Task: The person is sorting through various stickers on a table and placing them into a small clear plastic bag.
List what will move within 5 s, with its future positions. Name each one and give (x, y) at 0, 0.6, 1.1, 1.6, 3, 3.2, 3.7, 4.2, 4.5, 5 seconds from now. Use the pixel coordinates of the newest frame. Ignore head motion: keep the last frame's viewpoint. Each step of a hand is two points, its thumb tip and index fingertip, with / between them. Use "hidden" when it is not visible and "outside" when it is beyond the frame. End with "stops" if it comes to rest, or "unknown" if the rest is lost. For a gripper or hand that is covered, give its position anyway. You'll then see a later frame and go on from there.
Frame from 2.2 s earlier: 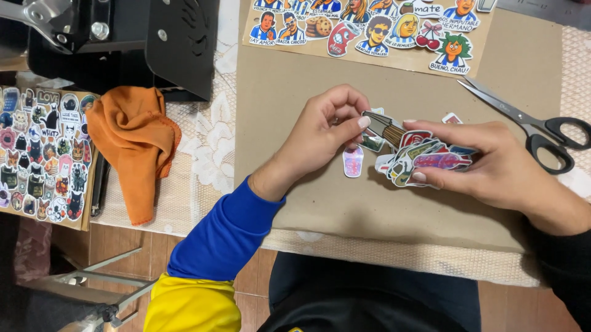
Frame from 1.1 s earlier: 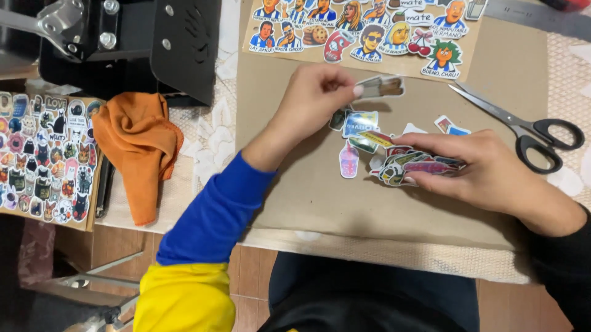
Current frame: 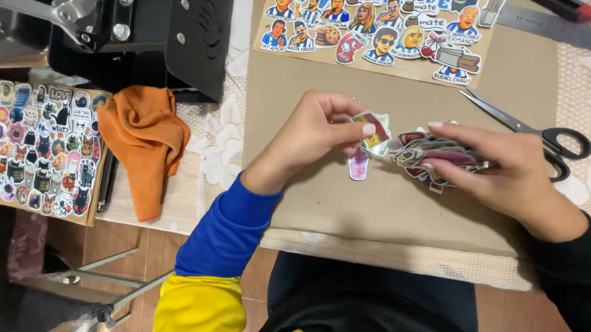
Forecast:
bunch of assorted stickers: (438, 157) (436, 145) (445, 146) (464, 145) (445, 165) (431, 175) (426, 171) (470, 138) (435, 160) (435, 160)
red Coca-Cola can sticker: hidden hidden hidden hidden hidden hidden hidden hidden (404, 137) (386, 132)
pink drink cup sticker: (451, 159) (450, 141) (456, 143) (481, 146) hidden hidden hidden (489, 135) (445, 158) (443, 160)
dark red rectangular sticker: hidden hidden hidden hidden hidden hidden hidden (452, 151) (420, 175) (419, 176)
small red and orange packet sticker: hidden hidden hidden hidden (427, 154) (420, 166) (393, 126) (378, 135) hidden hidden
yellow, green and red packet sticker: (373, 132) (376, 124) (378, 117) (378, 117) (378, 117) (378, 117) hidden hidden hidden hidden
left hand: (376, 134)/(376, 129) (399, 144)/(406, 131) (400, 149)/(399, 136) (346, 126)/(378, 132) (401, 159)/(409, 149) (404, 169)/(413, 154) (383, 143)/(386, 143) (367, 139)/(365, 140) (391, 147)/(399, 131) (384, 136)/(388, 129)
right hand: (429, 167)/(434, 130) (426, 147)/(434, 134) (429, 151)/(433, 133) (448, 155)/(457, 138) (458, 175)/(426, 167) (443, 187)/(421, 182) (453, 203)/(430, 186) (457, 138)/(476, 117) (422, 167)/(425, 142) (418, 170)/(419, 133)

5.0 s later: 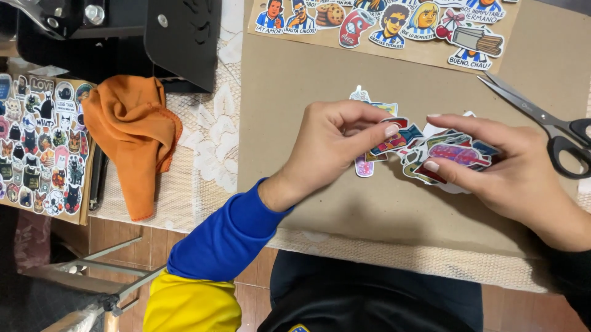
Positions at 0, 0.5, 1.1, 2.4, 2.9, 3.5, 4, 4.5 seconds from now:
bunch of assorted stickers: (449, 155) (445, 166) (448, 171) (455, 175) (454, 177) (424, 149) (392, 124) (378, 106)
lava lamp sticker: (399, 140) hidden hidden (350, 73) (320, 73) stops
red Coca-Cola can sticker: (395, 124) (395, 131) (399, 131) (377, 150) stops
pink drink cup sticker: (458, 155) (456, 160) (457, 162) (465, 162) (463, 164) (443, 144) (409, 123) (441, 123)
dark red rectangular sticker: (430, 172) (432, 185) (434, 185) (453, 191) (450, 192) (406, 151) (377, 126) (379, 102)
blue Anti Social sticker: hidden hidden hidden hidden hidden hidden (424, 108) (414, 92)
left hand: (394, 131)/(398, 122) (394, 131)/(397, 130) (397, 128)/(396, 125) (340, 67)/(341, 68) (308, 57)/(293, 64) (420, 165)/(426, 112) (389, 125)/(391, 106) (374, 106)/(370, 88)
right hand: (430, 166)/(432, 125) (429, 175)/(422, 131) (433, 175)/(422, 145) (445, 187)/(427, 130) (443, 189)/(428, 139) (419, 152)/(422, 106) (417, 131)/(426, 85) (453, 122)/(443, 101)

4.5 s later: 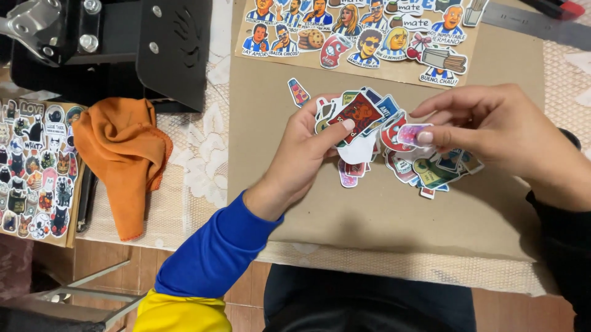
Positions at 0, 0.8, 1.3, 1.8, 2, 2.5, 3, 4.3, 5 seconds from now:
bunch of assorted stickers: (356, 122) (363, 139) (372, 154) (374, 152) (369, 146) (329, 108) (366, 148) (339, 119) (345, 118)
pink drink cup sticker: (414, 136) (412, 168) stops
dark red rectangular sticker: (356, 118) (359, 136) (369, 149) (379, 152) (370, 160) (426, 106) hidden hidden hidden
blue Anti Social sticker: (387, 108) (386, 124) (387, 126) (389, 127) (377, 125) (336, 90) (392, 136) (380, 136) (380, 136)
yellow and red jar sticker: hidden hidden hidden hidden hidden (345, 131) (368, 176) (368, 158) (403, 110)
left hand: (351, 122)/(347, 106) (369, 150)/(368, 112) (382, 162)/(383, 130) (386, 159)/(385, 127) (365, 128)/(381, 123) (332, 108)/(328, 93) (373, 151)/(368, 123) (354, 122)/(351, 110) (339, 112)/(348, 97)
right hand: (424, 134)/(414, 116) (406, 142)/(409, 124) (401, 136)/(405, 121) (390, 149)/(399, 142) (387, 154)/(398, 153) (438, 107)/(445, 95) (402, 132)/(404, 102) (384, 172)/(376, 162) (410, 117)/(403, 94)

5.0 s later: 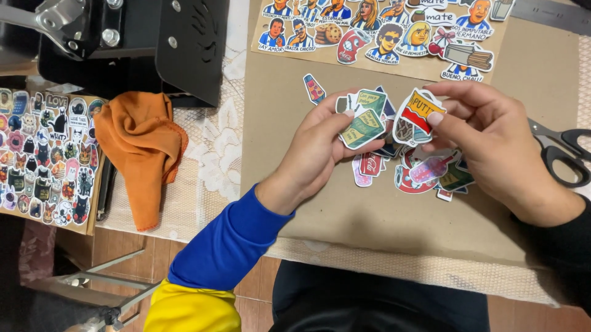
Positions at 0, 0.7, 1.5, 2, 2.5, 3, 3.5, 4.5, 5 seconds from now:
bunch of assorted stickers: (360, 118) (402, 121) (455, 105) (458, 123) (405, 182) (419, 173) (403, 181) (424, 137) (419, 137)
cookie sticker: hidden hidden (394, 120) (388, 121) (396, 119) (406, 107) (381, 118) (295, 100) (295, 100)
yellow and red Chotita sticker: hidden (380, 124) (378, 122) (374, 119) (380, 123) (371, 156) stops
yellow and red jar sticker: (421, 111) (419, 119) (457, 109) hidden hidden hidden hidden hidden hidden
left hand: (354, 112)/(364, 96) (381, 131)/(394, 94) (371, 126)/(370, 99) (368, 122)/(367, 107) (371, 129)/(373, 109) (367, 152)/(370, 131) (364, 117)/(364, 121) (382, 134)/(392, 128) (370, 123)/(382, 133)
right hand: (429, 118)/(422, 94) (410, 123)/(416, 113) (453, 108)/(450, 99) (456, 132)/(456, 132) (414, 185)/(402, 179) (421, 168)/(418, 167) (411, 178)/(403, 181) (417, 141)/(422, 127) (417, 139)/(420, 130)

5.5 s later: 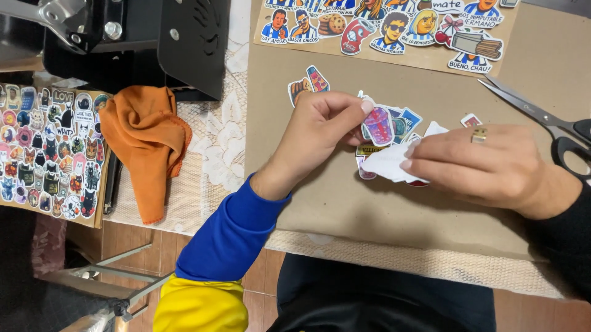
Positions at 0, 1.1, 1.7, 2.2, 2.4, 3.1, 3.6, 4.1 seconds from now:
bunch of assorted stickers: (402, 159) (407, 168) (406, 174) (418, 173) (441, 139) (427, 136) (436, 142) (439, 149)
pink drink cup sticker: (379, 124) (378, 141) (374, 119) (360, 135) (358, 141) stops
dark drink glass sticker: hidden hidden hidden hidden hidden (401, 125) (378, 139) (376, 143)
left hand: (370, 107)/(375, 123) (377, 120)/(382, 123) (366, 101)/(366, 114) (361, 106)/(354, 96) (376, 117)/(384, 103) (378, 122)/(396, 116) (363, 125)/(372, 121) (372, 110)/(379, 115)
right hand: (428, 173)/(411, 164) (426, 183)/(411, 179) (423, 190)/(414, 183) (441, 195)/(431, 167) (433, 138)/(439, 127) (438, 132)/(435, 123) (424, 145)/(429, 139) (428, 150)/(429, 142)

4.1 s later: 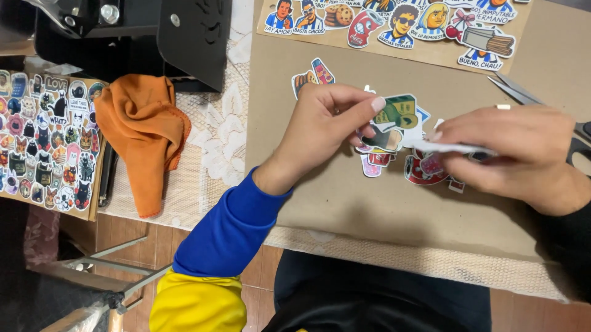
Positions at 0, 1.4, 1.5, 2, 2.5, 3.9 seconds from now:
bunch of assorted stickers: (448, 147) (435, 149) (440, 146) (446, 132) (457, 123) (447, 129)
cookie sticker: hidden (300, 23) (266, 10) (318, 108) hidden hidden
green book sticker: (397, 112) (382, 137) (382, 137) (382, 137) hidden hidden
yellow-green packet sticker: hidden hidden hidden (401, 134) (390, 136) (385, 142)
left hand: (380, 105)/(387, 110) (279, 40)/(289, 46) (247, 23)/(258, 37) (339, 81)/(331, 75) (379, 122)/(374, 124) (384, 113)/(381, 103)
right hand: (436, 147)/(437, 139) (446, 143)/(439, 143) (444, 145)/(440, 141) (436, 133)/(445, 124) (446, 125)/(461, 107) (431, 130)/(433, 122)

